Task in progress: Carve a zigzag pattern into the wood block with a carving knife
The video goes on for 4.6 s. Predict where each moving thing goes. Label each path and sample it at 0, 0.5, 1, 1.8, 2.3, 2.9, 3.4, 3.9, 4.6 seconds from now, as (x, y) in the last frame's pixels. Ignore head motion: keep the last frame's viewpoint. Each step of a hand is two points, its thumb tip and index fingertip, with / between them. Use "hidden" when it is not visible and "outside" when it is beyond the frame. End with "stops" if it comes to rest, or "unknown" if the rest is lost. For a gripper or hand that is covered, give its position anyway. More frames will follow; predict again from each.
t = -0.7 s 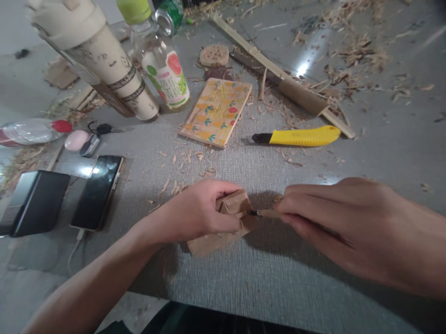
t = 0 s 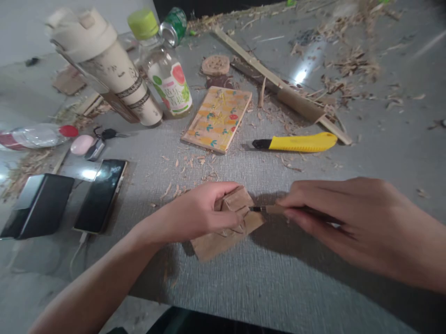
wood block with carved zigzag: (229, 227) (233, 221) (233, 216) (236, 224) (236, 225) (238, 224) (238, 225) (239, 227) (239, 230)
thin wooden-handled carving knife: (291, 212) (310, 196) (306, 182) (288, 183) stops
left hand: (252, 221)/(241, 217) (244, 206)/(252, 201) (254, 208)/(248, 192) (252, 215)/(253, 180) (253, 218)/(258, 186) (250, 228)/(259, 187) (251, 232)/(261, 188) (254, 233)/(262, 189) (252, 227)/(253, 217)
right hand: (291, 210)/(292, 220) (304, 195)/(294, 200) (296, 183)/(287, 182) (273, 211)/(267, 213) (269, 212)/(261, 218) (277, 217)/(263, 227) (276, 221)/(262, 227) (274, 219)/(260, 227) (269, 210)/(263, 222)

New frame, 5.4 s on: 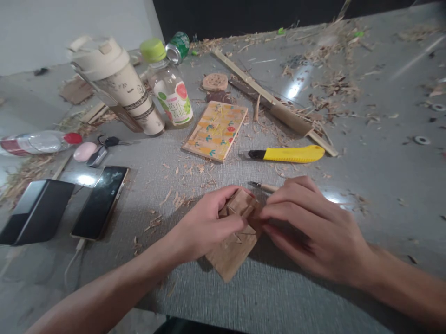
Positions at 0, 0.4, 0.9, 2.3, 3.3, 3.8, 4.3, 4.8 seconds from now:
wood block with carved zigzag: (234, 236) (235, 237) (236, 232) (237, 234) (242, 234) (229, 217) (225, 205) (233, 206)
thin wooden-handled carving knife: (276, 190) (276, 190) (276, 190) (276, 190) (276, 190) (289, 189) (296, 190) (287, 207)
left hand: (248, 224)/(252, 212) (249, 226)/(254, 213) (254, 232)/(256, 214) (258, 232)/(256, 214) (263, 232)/(258, 214) (243, 199)/(241, 187) (239, 188)/(231, 176) (247, 208)/(241, 182)
right hand: (268, 215)/(263, 226) (265, 215)/(261, 227) (264, 213)/(264, 224) (267, 211)/(258, 221) (258, 211)/(259, 204) (274, 191)/(271, 188) (289, 191)/(282, 192) (285, 205)/(274, 211)

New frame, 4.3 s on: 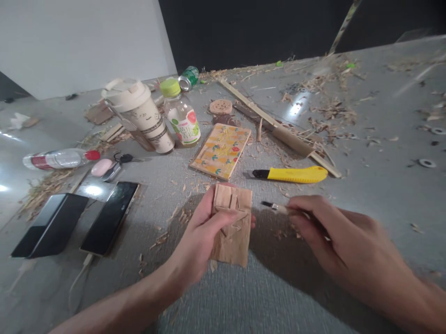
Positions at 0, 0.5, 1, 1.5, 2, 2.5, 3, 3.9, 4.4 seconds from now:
wood block with carved zigzag: (231, 225) (239, 227) (239, 226) (238, 229) (239, 229) (238, 231) (239, 233) stops
thin wooden-handled carving knife: (300, 214) (291, 231) (291, 232) (284, 245) (284, 246) (289, 247) stops
left hand: (244, 210)/(236, 196) (252, 230)/(246, 203) (252, 233)/(246, 205) (252, 228)/(245, 208) (242, 232)/(237, 230) (238, 232)/(235, 232) (238, 234)/(235, 234) (240, 233)/(239, 238) (243, 235)/(243, 236)
right hand: (293, 215)/(287, 215) (289, 229)/(279, 234) (291, 232)/(280, 234) (302, 255)/(273, 256) (298, 252)/(296, 285) (295, 248)/(293, 270) (287, 244)/(288, 268) (286, 246)/(281, 261) (286, 249)/(289, 269)

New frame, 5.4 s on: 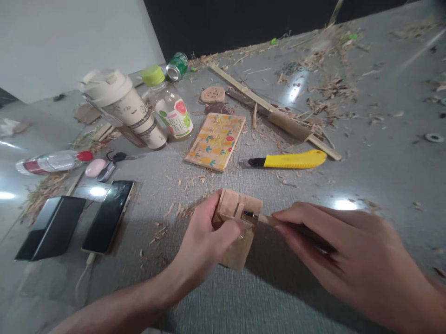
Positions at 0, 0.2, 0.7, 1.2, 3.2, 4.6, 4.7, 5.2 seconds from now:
wood block with carved zigzag: (240, 229) (239, 230) (239, 238) (238, 247) (253, 259) (249, 251) stops
left hand: (246, 222)/(245, 214) (245, 221)/(242, 217) (236, 214)/(232, 225) (238, 224)/(237, 217) (246, 233)/(243, 227) (245, 223)/(241, 216) stops

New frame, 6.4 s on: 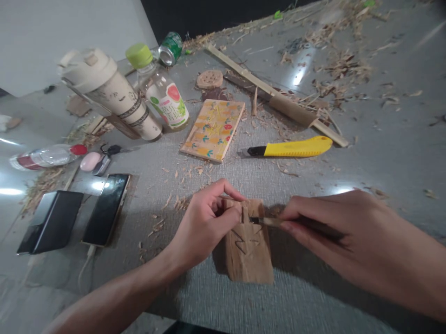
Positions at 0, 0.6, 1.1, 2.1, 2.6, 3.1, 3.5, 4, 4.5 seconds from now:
wood block with carved zigzag: (247, 241) (248, 243) (249, 244) (250, 245) (250, 244) (250, 246) (250, 249) (241, 244) (243, 218)
left hand: (246, 213)/(239, 207) (245, 213)/(240, 208) (245, 211)/(240, 207) (248, 216)/(241, 209) (247, 217)/(241, 210) (250, 219)/(243, 213) (251, 221)/(247, 214) (249, 213)/(248, 212) (245, 225)/(245, 201)
right hand: (283, 220)/(295, 239) (281, 220)/(291, 236) (281, 220)/(289, 236) (282, 220)/(296, 235) (284, 220)/(298, 240) (283, 221)/(299, 240) (286, 223)/(309, 239) (283, 224)/(293, 243) (294, 229)/(297, 248)

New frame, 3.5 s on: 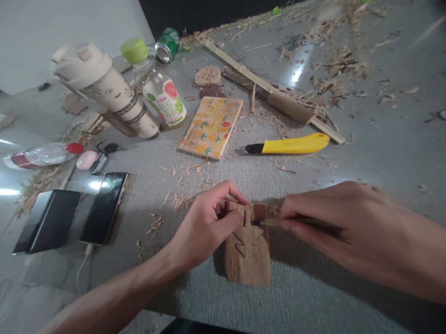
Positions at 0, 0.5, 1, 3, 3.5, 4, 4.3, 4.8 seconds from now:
wood block with carved zigzag: (247, 245) (238, 241) (240, 215) (224, 205) (226, 207) (233, 218) (232, 212) (227, 202)
thin wooden-handled carving knife: (296, 224) (295, 228) (292, 227) (294, 202) (294, 202) (294, 202) (299, 198) (311, 189)
left hand: (249, 218)/(244, 211) (247, 209)/(245, 209) (242, 221)/(242, 198) (216, 194)/(211, 164) (215, 192)/(209, 162) (241, 197)/(224, 163) (239, 181)/(231, 173) (227, 176)/(227, 175)
right hand: (284, 219)/(306, 235) (280, 220)/(290, 239) (291, 225)/(294, 243) unknown

